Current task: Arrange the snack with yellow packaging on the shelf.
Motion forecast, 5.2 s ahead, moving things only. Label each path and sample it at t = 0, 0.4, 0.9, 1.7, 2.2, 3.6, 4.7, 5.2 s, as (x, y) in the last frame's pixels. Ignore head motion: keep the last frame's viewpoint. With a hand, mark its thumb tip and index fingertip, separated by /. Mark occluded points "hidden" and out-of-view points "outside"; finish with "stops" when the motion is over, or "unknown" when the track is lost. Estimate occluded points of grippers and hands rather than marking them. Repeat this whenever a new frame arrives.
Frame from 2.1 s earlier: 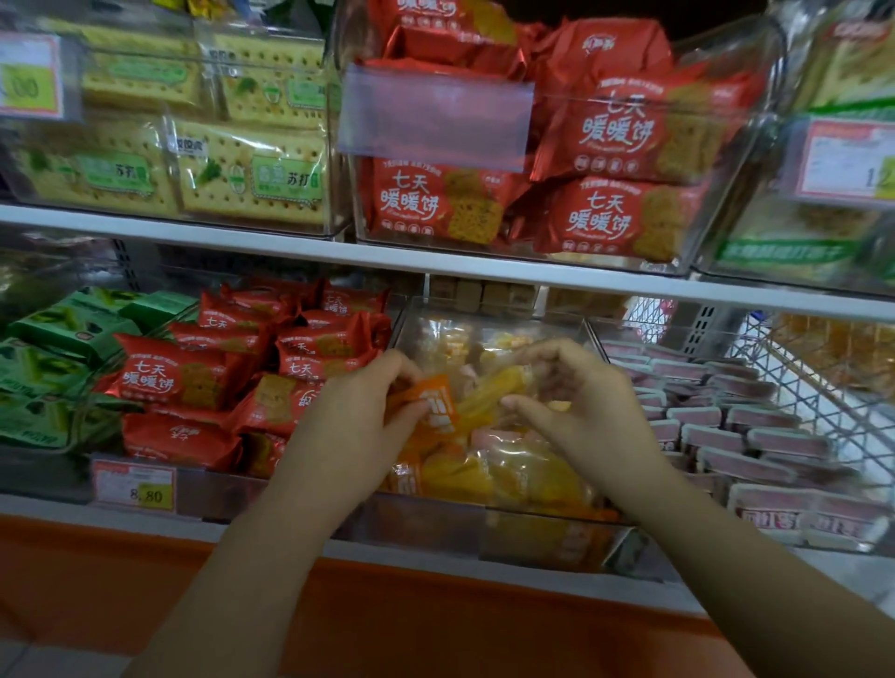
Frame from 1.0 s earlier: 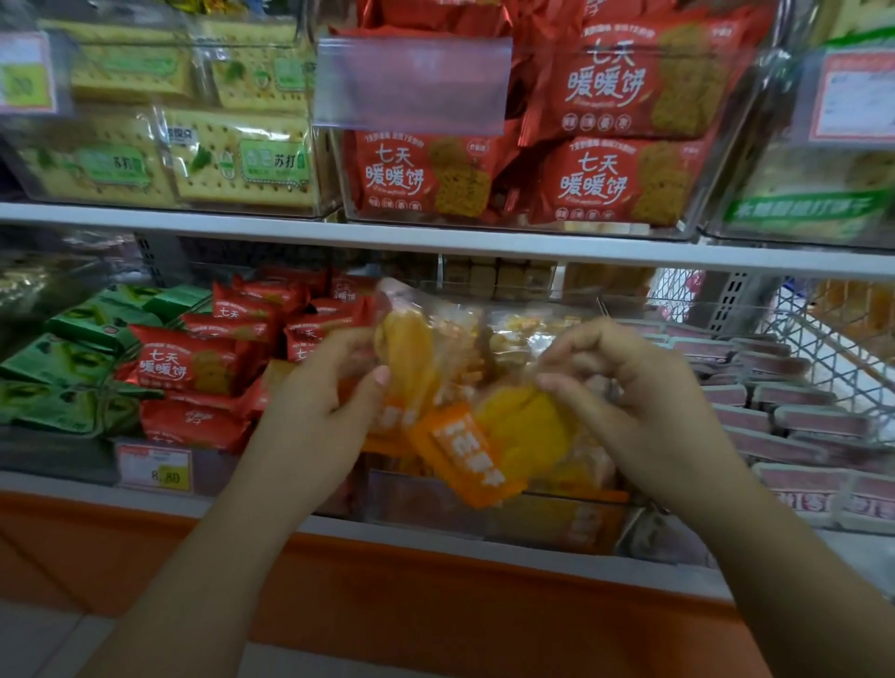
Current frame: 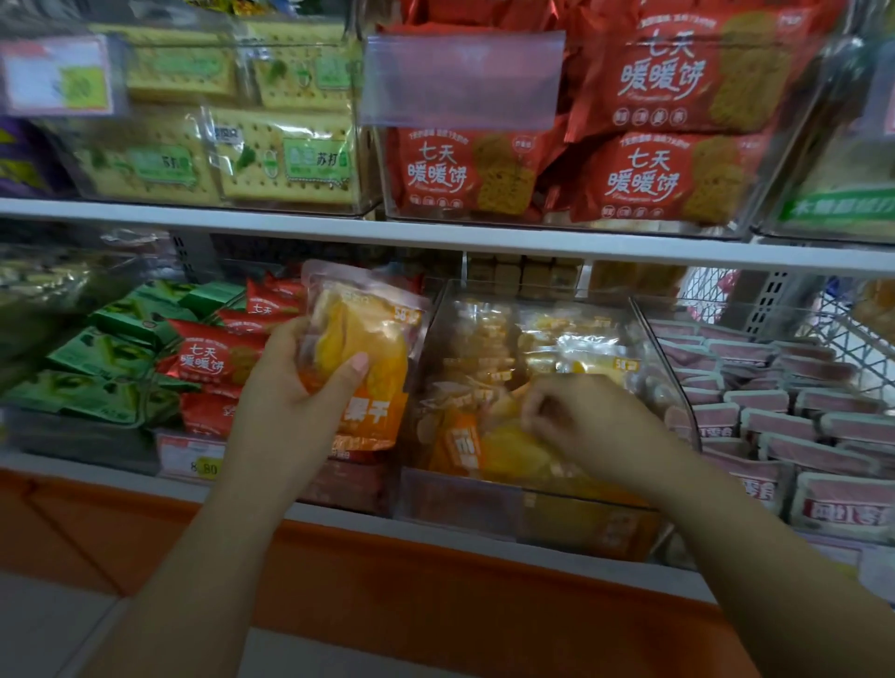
yellow dried mango packet: (361, 361) (349, 349) (363, 348) (413, 372) (469, 435) hidden hidden hidden
yellow dried mango packet: (489, 447) (447, 450) (447, 447) (461, 449) hidden hidden hidden hidden
yellow dried mango packet: (601, 372) (601, 372) (601, 372) (601, 372) (601, 372) (601, 372) (656, 383) (674, 416)
left hand: (364, 350)/(340, 315) (347, 338)/(324, 309) (358, 342)/(338, 309) (408, 358)/(398, 333) (457, 432)/(442, 383) (543, 410)/(556, 393) (608, 410)/(646, 397) (574, 409)/(602, 395)
right hand: (520, 420)/(523, 431) (421, 430)/(425, 413) (490, 459)/(456, 433) (485, 359)/(487, 318) (471, 457)/(462, 412) (659, 486)/(630, 489) (725, 405)/(726, 366) (712, 412)/(703, 361)

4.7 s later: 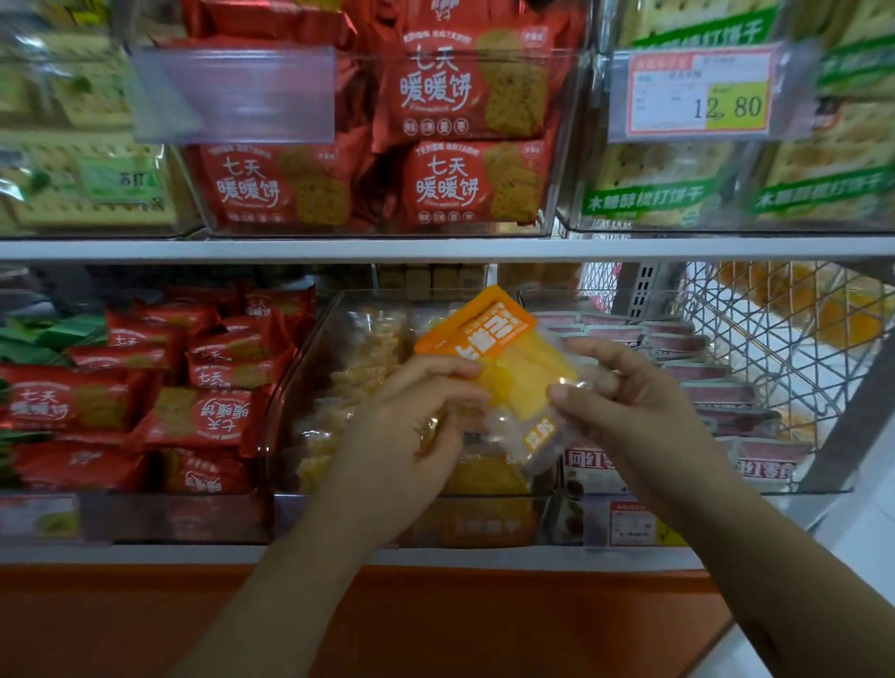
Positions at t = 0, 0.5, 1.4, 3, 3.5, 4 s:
yellow dried mango packet: (506, 375) (509, 406) (474, 467) hidden hidden hidden
yellow dried mango packet: hidden hidden hidden (482, 385) (476, 423) (497, 389)
left hand: (455, 407)/(485, 391) (437, 409)/(462, 393) (425, 352)/(431, 355) unknown
right hand: (558, 389)/(562, 353) (537, 398)/(525, 351) (536, 391)/(511, 380) unknown

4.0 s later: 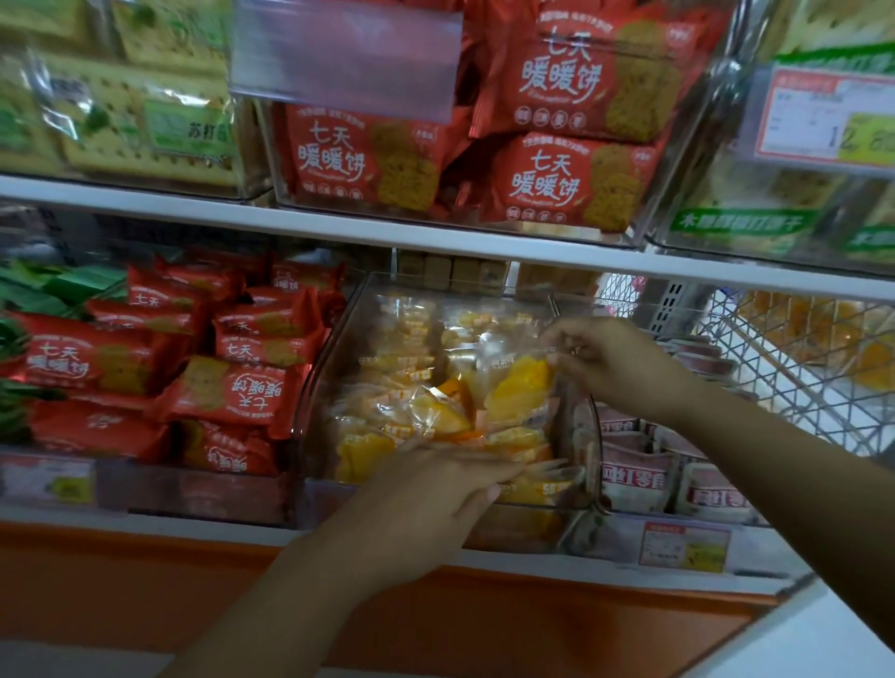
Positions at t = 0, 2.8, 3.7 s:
yellow dried mango packet: hidden (602, 375) (556, 367)
left hand: (501, 468)/(514, 439) (505, 464)/(542, 434) (500, 468)/(542, 445)
right hand: (551, 353)/(539, 354) (678, 368)/(665, 378) (607, 367)/(604, 351)

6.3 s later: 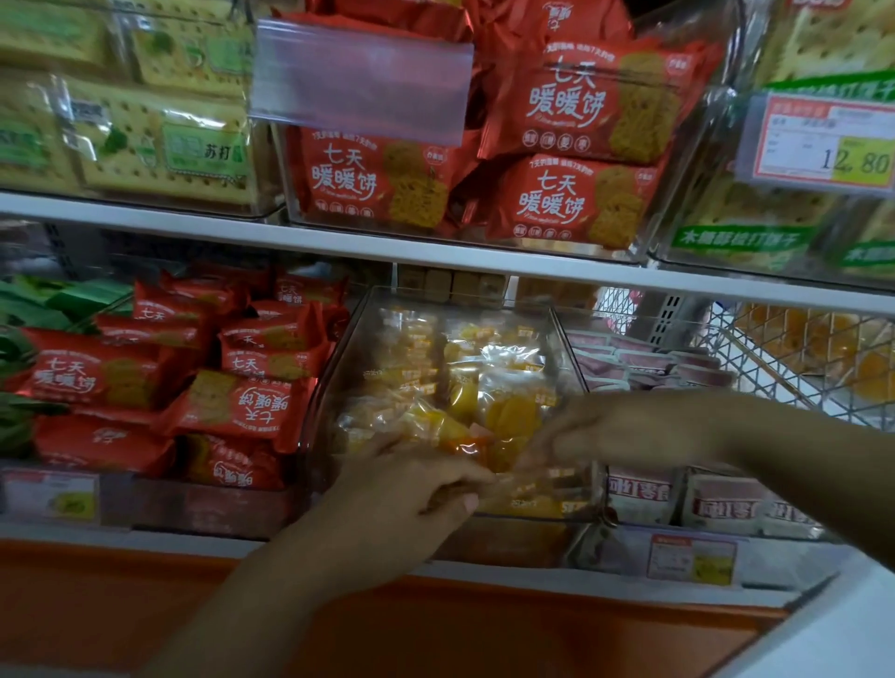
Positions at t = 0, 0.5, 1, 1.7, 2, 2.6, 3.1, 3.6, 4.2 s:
yellow dried mango packet: (512, 408) (514, 450) (512, 445) (517, 418) (516, 427) (517, 451) hidden hidden hidden
yellow dried mango packet: hidden hidden hidden (487, 378) (487, 378) (507, 411) (505, 400) (516, 461) hidden
left hand: (484, 486)/(506, 465) (477, 490)/(514, 472) (477, 496)/(520, 475) (461, 433)/(460, 406) (465, 416)/(473, 400) (483, 446)/(518, 438) (473, 469)/(525, 437) (451, 448)/(447, 411) (393, 465)/(432, 463)
right hand: (526, 446)/(503, 474) (518, 423)/(507, 436) (510, 452)/(503, 443) (525, 415)/(545, 401) (561, 409)/(554, 390) (544, 420)/(533, 420) (537, 344)/(537, 353) (487, 425)/(480, 426) (468, 447)/(466, 450)

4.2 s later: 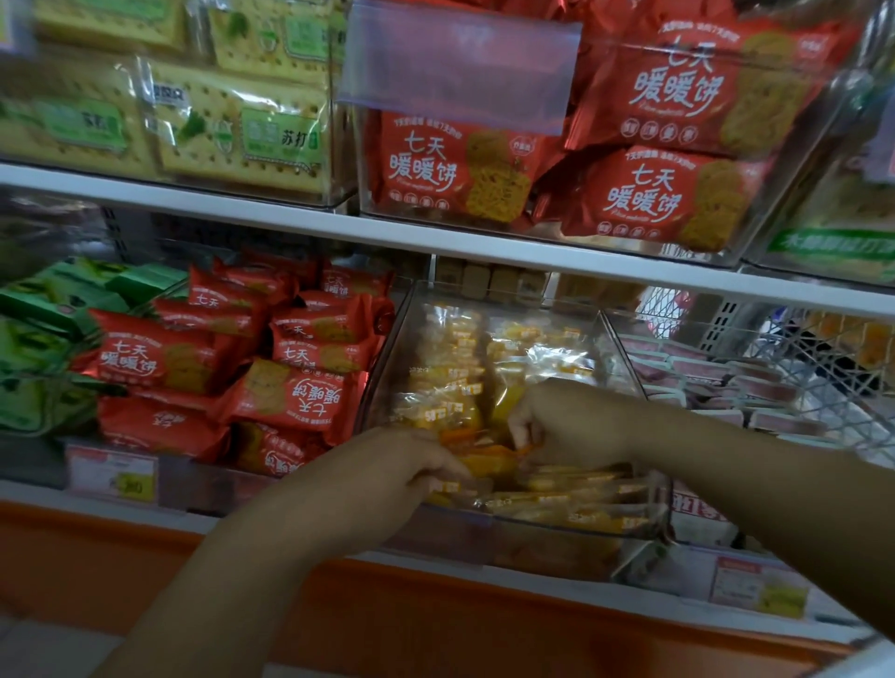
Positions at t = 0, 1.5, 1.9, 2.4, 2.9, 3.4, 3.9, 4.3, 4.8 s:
yellow dried mango packet: (487, 456) (483, 362) (563, 388) (553, 409) hidden hidden hidden hidden hidden
yellow dried mango packet: hidden hidden hidden hidden hidden (488, 411) (506, 370) (488, 388) (567, 443)
left hand: (446, 467)/(485, 466) (460, 474)/(482, 479) (462, 476)/(471, 490) (464, 472)/(477, 483) (470, 451)/(490, 427) (432, 379)/(455, 361) (461, 352)/(462, 327) (464, 365)/(417, 303) (577, 413)/(583, 413)
right hand: (519, 451)/(517, 454) (528, 340)/(529, 347) (588, 369)/(575, 368) (594, 376)/(578, 389) (518, 413)/(512, 398) (550, 424)/(577, 451) (548, 381)/(557, 377) (559, 430)/(532, 394) (598, 425)/(606, 346)

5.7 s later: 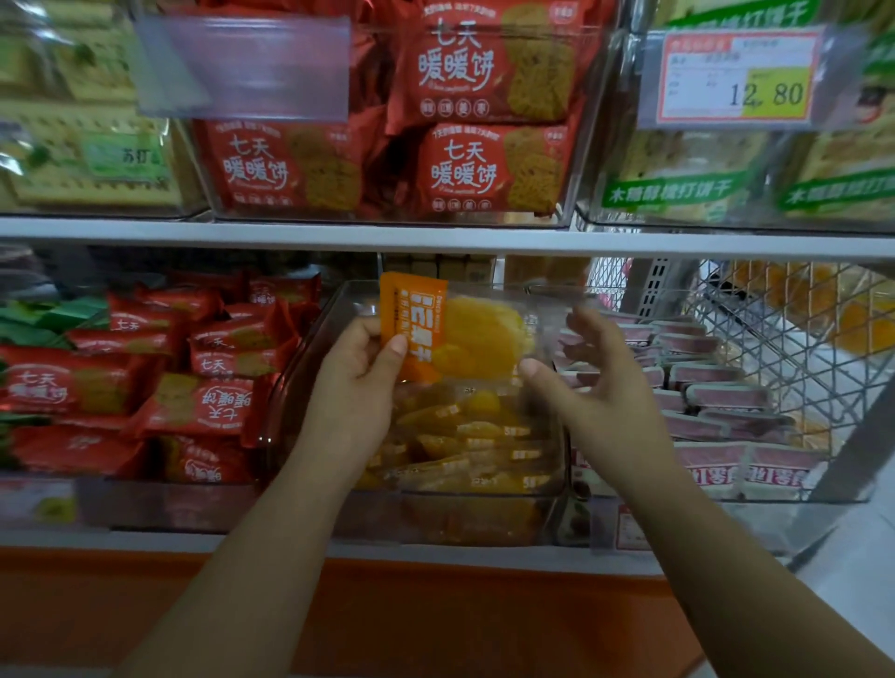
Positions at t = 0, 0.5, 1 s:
yellow dried mango packet: (454, 333) (495, 387) (426, 425)
left hand: (408, 336)/(424, 331) (461, 417)/(438, 455) (403, 457)/(410, 450)
right hand: (525, 365)/(538, 327) (538, 362)/(514, 353) (405, 457)/(408, 424)

